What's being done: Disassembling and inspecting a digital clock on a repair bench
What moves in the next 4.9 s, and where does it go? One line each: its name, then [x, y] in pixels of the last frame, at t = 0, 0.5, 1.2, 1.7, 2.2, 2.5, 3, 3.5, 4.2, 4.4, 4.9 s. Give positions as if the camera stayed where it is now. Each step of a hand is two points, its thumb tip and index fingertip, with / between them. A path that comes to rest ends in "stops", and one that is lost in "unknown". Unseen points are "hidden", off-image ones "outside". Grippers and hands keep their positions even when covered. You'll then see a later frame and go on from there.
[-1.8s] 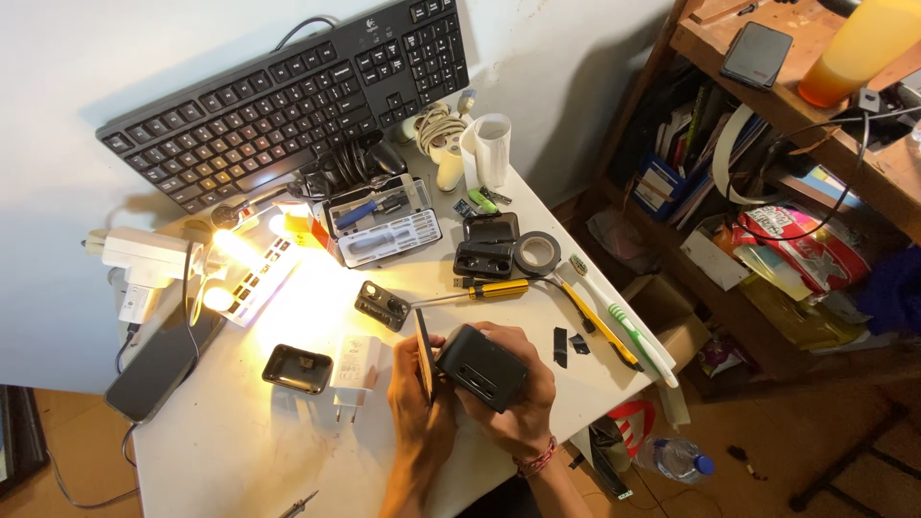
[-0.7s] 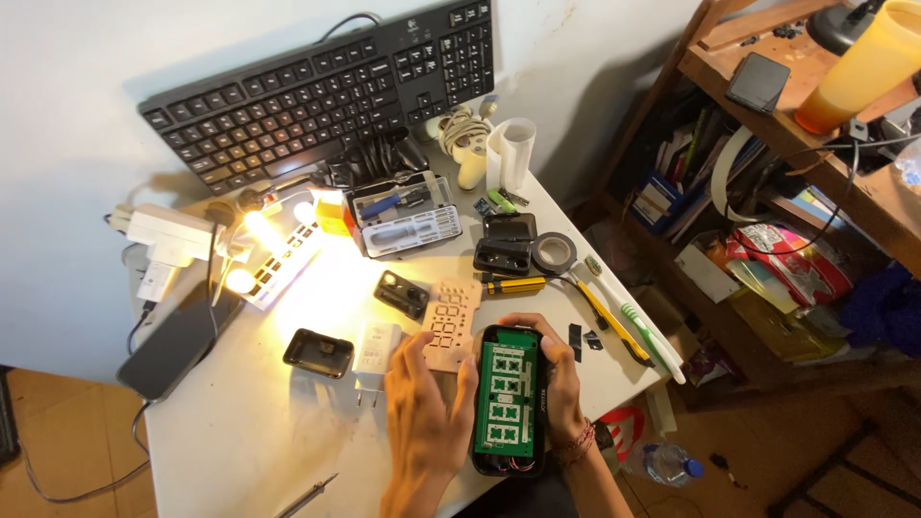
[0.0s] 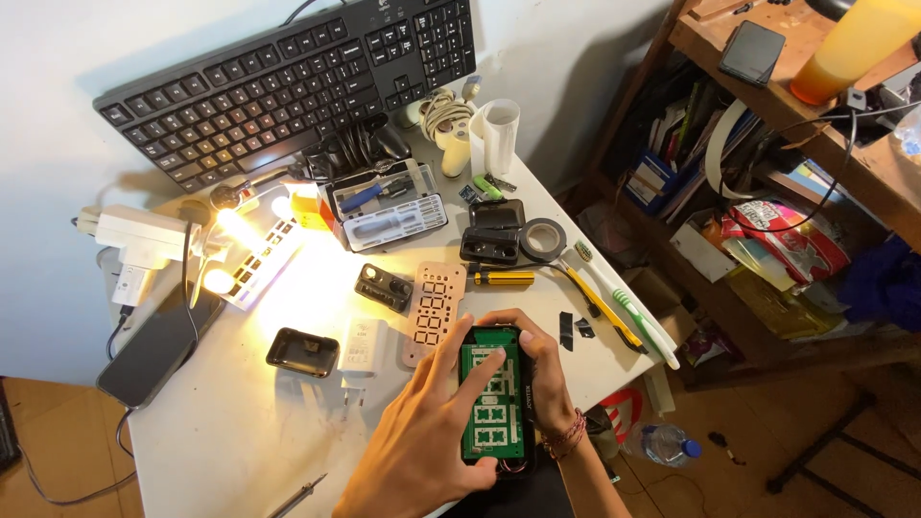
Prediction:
black digital clock body with green circuit board: [498, 399] [497, 400] [499, 397] [498, 394] [498, 395] [498, 392] [495, 390] [490, 386] [496, 378] [505, 362] [496, 359]
left hand: [493, 467]/[502, 355] [491, 470]/[503, 365] [488, 465]/[509, 374] [493, 462]/[506, 369] [498, 463]/[504, 367] [491, 454]/[502, 367] [478, 453]/[498, 367] [485, 449]/[492, 362] [481, 434]/[486, 367] [492, 419]/[482, 334] [500, 381]/[480, 320]
right hand: [522, 334]/[481, 327] [521, 335]/[481, 329] [520, 334]/[482, 329] [522, 333]/[494, 326] [520, 332]/[493, 327] [520, 333]/[494, 326] [522, 330]/[498, 322] [521, 328]/[494, 320] [512, 337]/[510, 309] [531, 328]/[533, 299] [525, 327]/[530, 300]

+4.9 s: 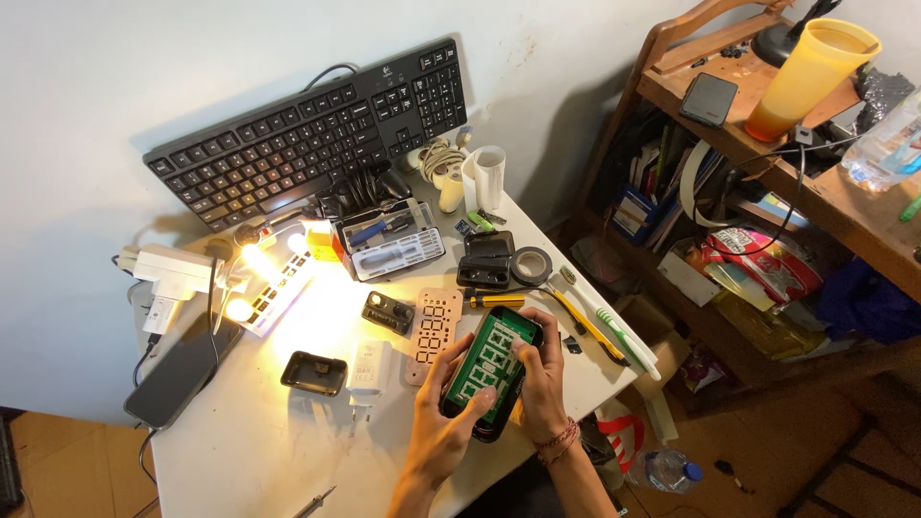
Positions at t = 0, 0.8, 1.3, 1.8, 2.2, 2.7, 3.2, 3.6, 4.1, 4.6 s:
left hand: [494, 389]/[474, 337] [487, 395]/[475, 340] [480, 381]/[473, 341] [479, 377]/[473, 339] [474, 371]/[474, 338] [475, 374]/[473, 346] [470, 370]/[451, 349] [471, 371]/[449, 353] [475, 371]/[451, 356] [466, 375]/[443, 356]
right hand: [516, 344]/[520, 320] [514, 347]/[519, 322] [514, 344]/[518, 323] [514, 345]/[522, 323] [514, 343]/[522, 323] [512, 341]/[524, 329] [513, 342]/[528, 327] [491, 358]/[516, 312] [488, 358]/[517, 319] [495, 355]/[521, 321]

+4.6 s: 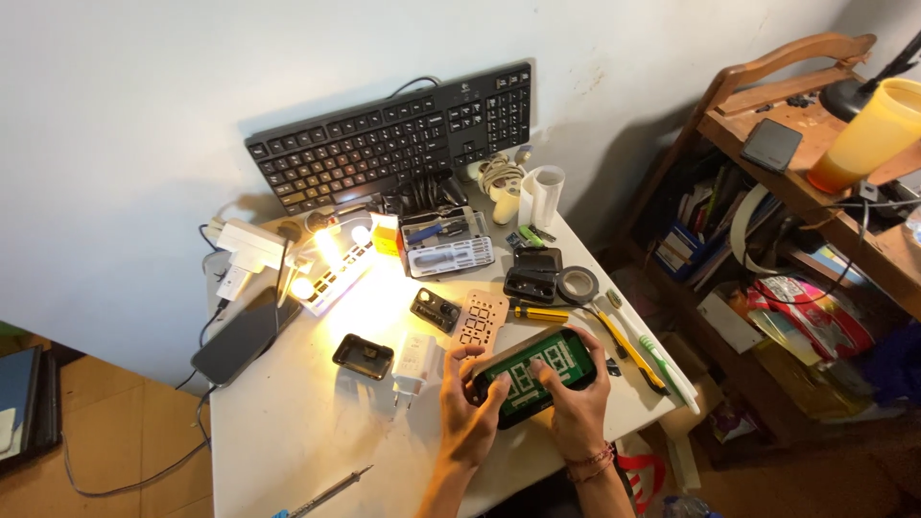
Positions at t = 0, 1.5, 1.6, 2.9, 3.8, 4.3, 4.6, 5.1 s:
black digital clock body with green circuit board: [532, 377] [562, 351] [562, 350] [560, 357] [553, 356] [551, 355] [549, 355] [541, 360]
beige clock faceplate with digit cutouts: [478, 329] [476, 353] [469, 352] [553, 351] [545, 351] stops
left hand: [506, 377]/[484, 356] [493, 400]/[463, 342] [482, 399]/[451, 345] [534, 397]/[543, 322] [528, 388]/[526, 332] [527, 388]/[514, 334] stops
right hand: [536, 362]/[563, 333] [570, 337]/[607, 321] [571, 338]/[607, 323] [561, 356]/[589, 324] [571, 353]/[587, 322] [565, 352]/[582, 315] [566, 369]/[581, 312] [571, 345]/[581, 327]

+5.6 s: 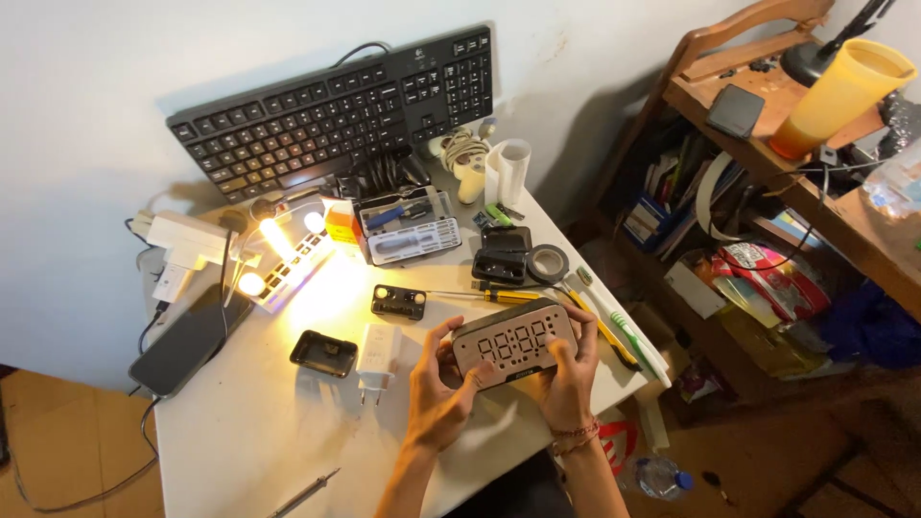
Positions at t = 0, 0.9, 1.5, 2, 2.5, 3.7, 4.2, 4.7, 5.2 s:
black digital clock body with green circuit board: [514, 341] [479, 350] stops
beige clock faceplate with digit cutouts: [515, 345] [478, 345] stops
left hand: [487, 367]/[464, 322] [459, 345]/[471, 338] [459, 357]/[466, 343] [458, 353]/[462, 348] [464, 359]/[469, 342] [513, 350]/[470, 346] [502, 345]/[479, 342] [496, 348]/[478, 342] [490, 350]/[476, 345]
right hand: [552, 343]/[559, 314] [496, 329]/[521, 324] [417, 262]/[405, 266] [404, 261]/[406, 269] [457, 301]/[454, 304] [513, 246]/[507, 249] [465, 285]/[464, 288] [480, 322]/[477, 327] [481, 323]/[471, 327]

